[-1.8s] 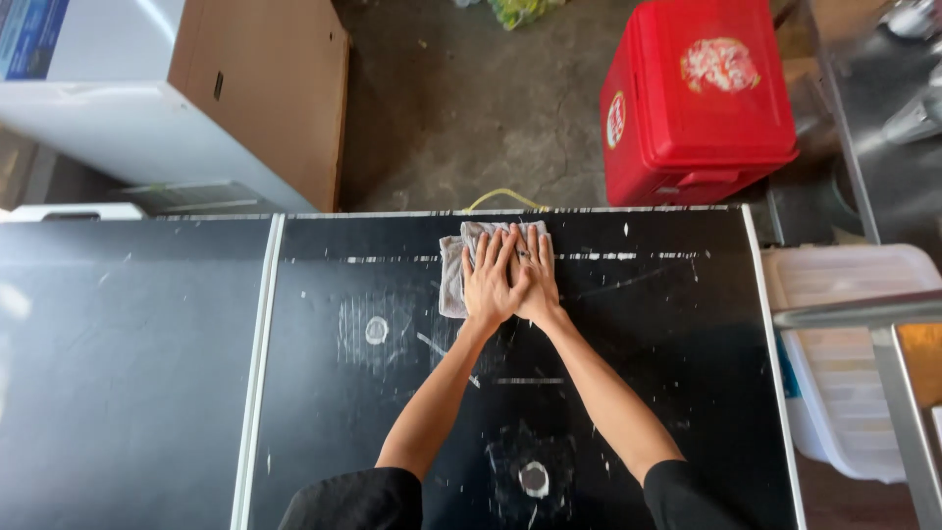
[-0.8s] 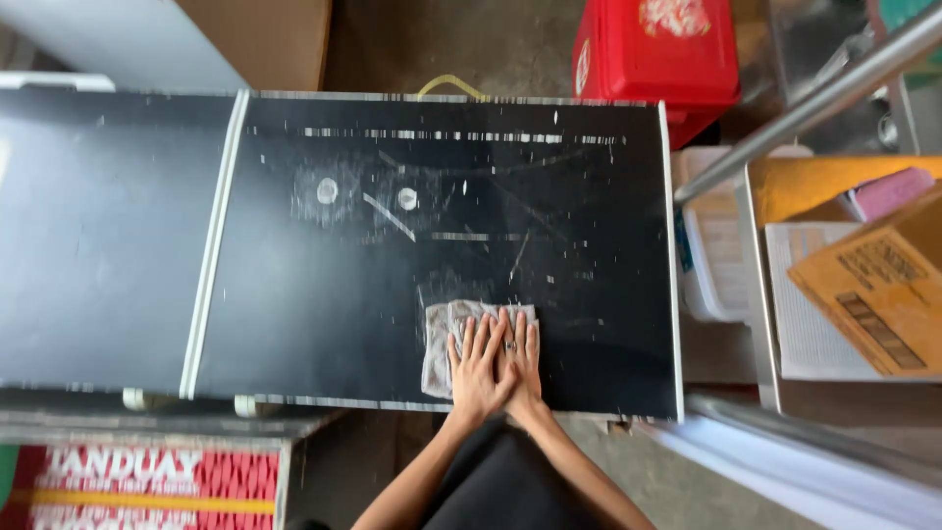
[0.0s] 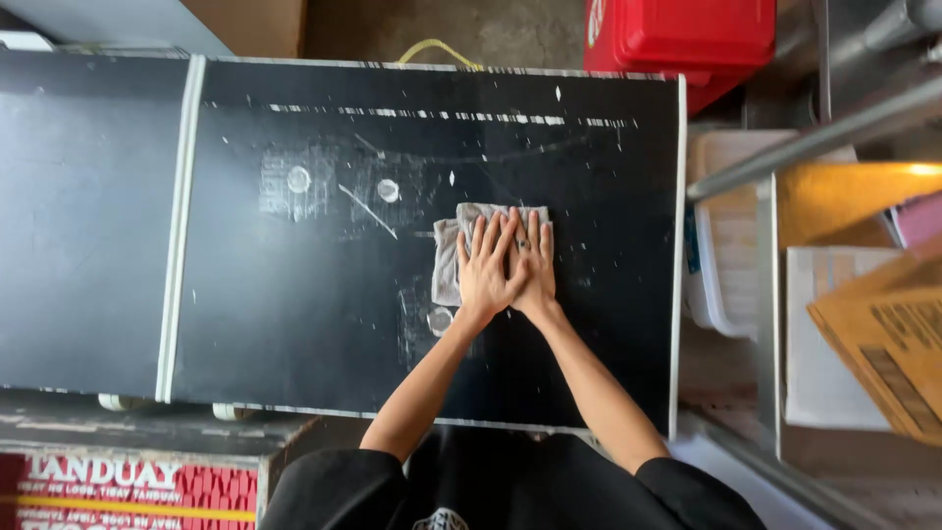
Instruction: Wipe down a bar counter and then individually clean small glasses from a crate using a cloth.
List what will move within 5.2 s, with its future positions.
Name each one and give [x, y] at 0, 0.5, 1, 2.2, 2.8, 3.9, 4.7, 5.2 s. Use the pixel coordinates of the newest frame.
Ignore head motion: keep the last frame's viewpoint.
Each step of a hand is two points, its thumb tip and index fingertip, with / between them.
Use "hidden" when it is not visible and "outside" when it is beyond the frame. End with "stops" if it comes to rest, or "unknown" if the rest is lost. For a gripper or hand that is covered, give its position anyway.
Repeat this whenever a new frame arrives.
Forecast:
grey cloth: [487, 253] [490, 85] [493, 165] [532, 288] [539, 88] [576, 407] [601, 160] [628, 86]
left hand: [527, 261]/[511, 214] [529, 80]/[512, 36] [533, 179]/[517, 130] [574, 299]/[559, 252] [582, 83]/[568, 42] [620, 436]/[610, 392] [646, 166]/[638, 126] [667, 104]/[671, 61]
right hand: [493, 262]/[505, 215] [499, 96]/[510, 48] [498, 182]/[513, 132] [536, 292]/[552, 250] [549, 100]/[563, 51] [589, 413]/[603, 380] [605, 170]/[636, 123] [624, 108]/[669, 56]

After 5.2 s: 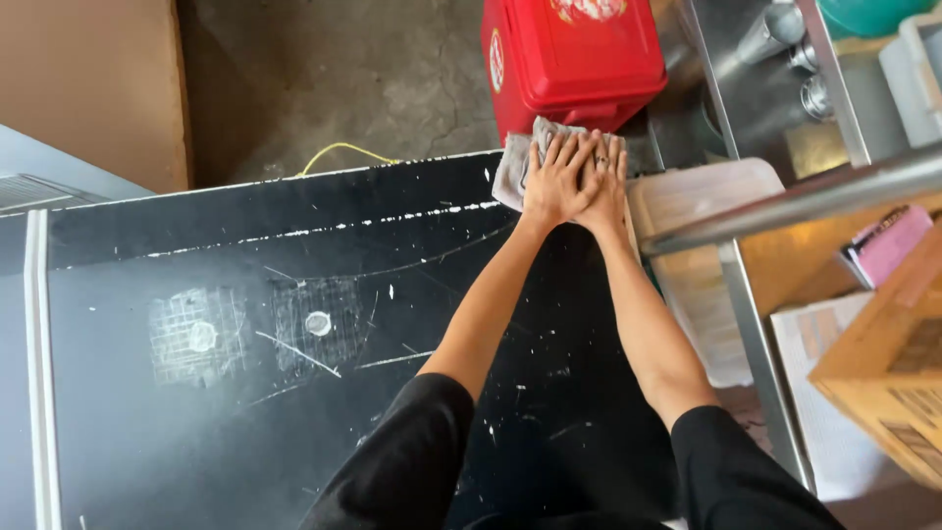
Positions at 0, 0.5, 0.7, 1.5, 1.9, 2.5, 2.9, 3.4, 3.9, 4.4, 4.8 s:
grey cloth: [552, 166] [571, 401] [582, 468] outside outside outside outside outside outside outside outside
left hand: [596, 181]/[589, 139] [623, 431]/[612, 383] [638, 503]/[624, 450] outside outside outside outside outside outside outside outside
right hand: [552, 187]/[584, 133] [580, 410]/[599, 369] [595, 474]/[612, 433] outside outside outside outside outside outside outside/[386, 521] outside

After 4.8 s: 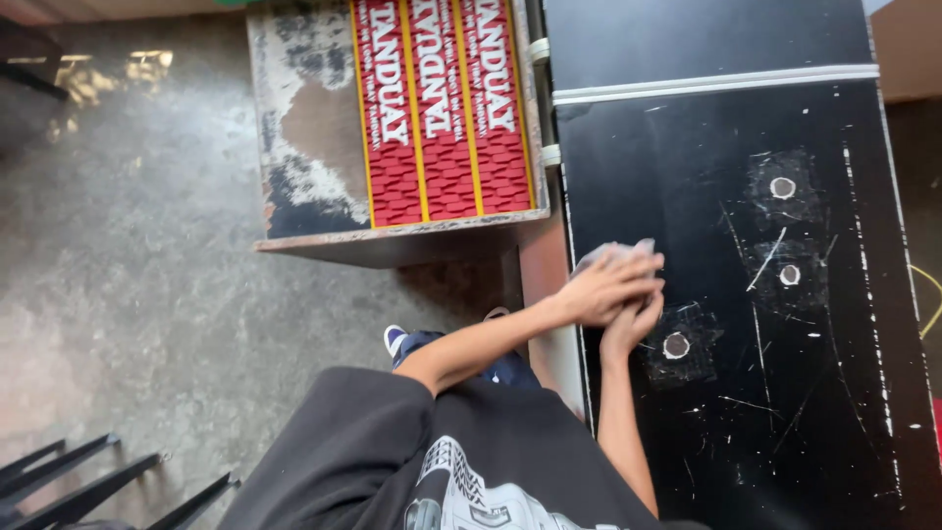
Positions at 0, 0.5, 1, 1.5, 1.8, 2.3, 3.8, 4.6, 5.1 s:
grey cloth: [615, 272] [552, 258] [371, 203] [301, 166] [304, 172] [301, 184] [251, 54] outside outside
left hand: [627, 304]/[658, 282] [559, 232]/[564, 206] [355, 185]/[356, 151] [272, 179]/[282, 142] [276, 181]/[286, 141] [297, 183]/[310, 163] [197, 9]/outside outside outside
right hand: [638, 288]/[645, 279] [568, 233]/[543, 235] [359, 201]/[368, 184] [287, 202]/[312, 165] [296, 190]/[306, 158] [293, 193]/[305, 169] [238, 55]/[254, 32] outside outside/[276, 0]

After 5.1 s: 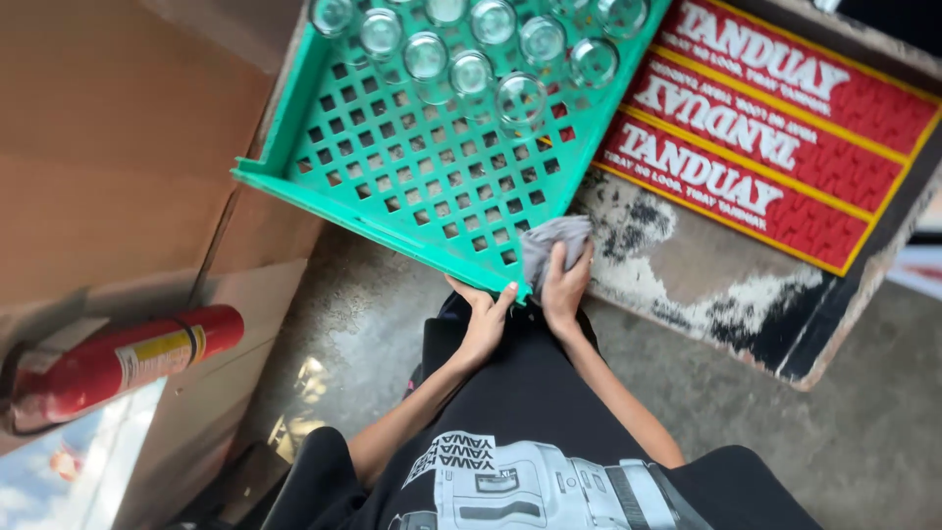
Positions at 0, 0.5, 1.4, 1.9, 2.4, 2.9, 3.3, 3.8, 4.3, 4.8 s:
grey cloth: [555, 247] [572, 262] [594, 244] [558, 224] [559, 200] [439, 161] [421, 156] [514, 206] [576, 217] [595, 234]
small clear glass: [520, 103] [520, 103] [522, 104] [514, 126] [500, 167] [388, 124] [389, 145] [470, 159] [536, 180] [513, 140]
left hand: [512, 285]/[444, 275] [561, 287]/[571, 248] [530, 122]/[561, 87] [539, 129]/[546, 103] [525, 171]/[494, 135] [384, 119]/[379, 96] [362, 114]/[404, 116] [438, 120]/[498, 136] [545, 167]/[537, 158] [525, 118]/[505, 126]
right hand: [561, 245]/[589, 235] [577, 267]/[574, 248] [618, 220]/[594, 208] [582, 198]/[566, 187] [561, 192]/[579, 165] [436, 145]/[456, 129] [417, 140]/[431, 125] [521, 189]/[516, 175] [575, 202]/[584, 178] [594, 219]/[590, 196]

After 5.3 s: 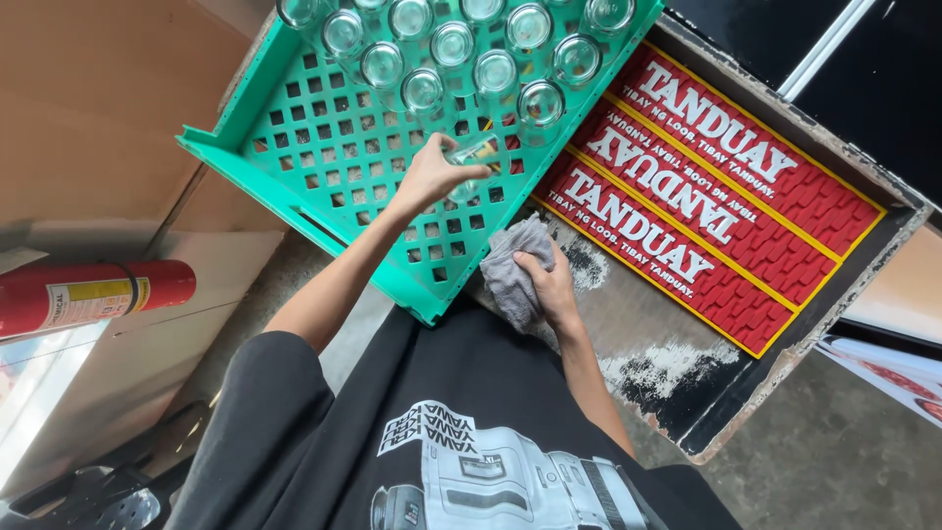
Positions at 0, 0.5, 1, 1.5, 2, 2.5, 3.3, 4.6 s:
grey cloth: [517, 269] [536, 258] [536, 248] [506, 233] [476, 223] [515, 248] [455, 108] [388, 85]
small clear glass: [473, 159] [475, 133] [472, 134] [464, 121] stops
left hand: [487, 175]/[449, 148] [471, 156]/[481, 97] [474, 155]/[479, 99] [483, 162]/[468, 120] [456, 196]/[454, 186] [462, 204]/[467, 198] [448, 149]/[433, 118] [399, 112]/[398, 55]
right hand: [518, 253]/[516, 236] [536, 248]/[563, 223] [549, 236]/[561, 213] [501, 216]/[537, 188] [487, 198]/[503, 177] [537, 211]/[512, 203] [439, 128]/[440, 83] [383, 104]/[393, 60]

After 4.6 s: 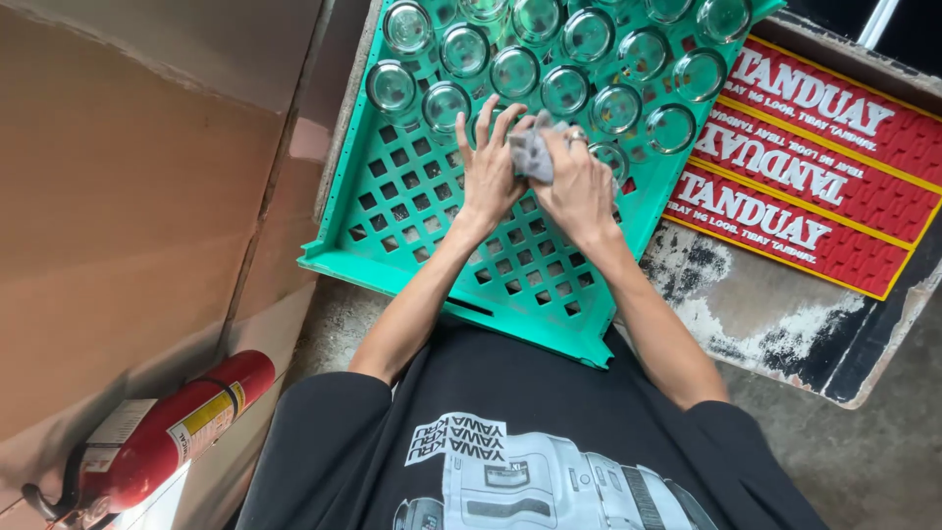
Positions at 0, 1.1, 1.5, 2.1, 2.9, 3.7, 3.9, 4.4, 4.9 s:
grey cloth: [539, 153] [568, 156] [495, 163] [495, 134] [497, 139] [467, 119] [441, 106] [451, 122] [462, 135]
left hand: [531, 169]/[533, 117] [524, 178]/[488, 101] [488, 143]/[471, 102] [490, 157]/[471, 99] [496, 159]/[472, 99] [449, 140]/[413, 81] [422, 139]/[407, 81] [431, 132]/[413, 72] [420, 128]/[412, 75]
right hand: [534, 172]/[543, 129] [551, 148]/[562, 115] [487, 168]/[476, 130] [485, 139]/[483, 100] [480, 148]/[485, 108] [455, 119]/[450, 87] [433, 119]/[418, 82] [441, 129]/[425, 90] [453, 141]/[433, 101]

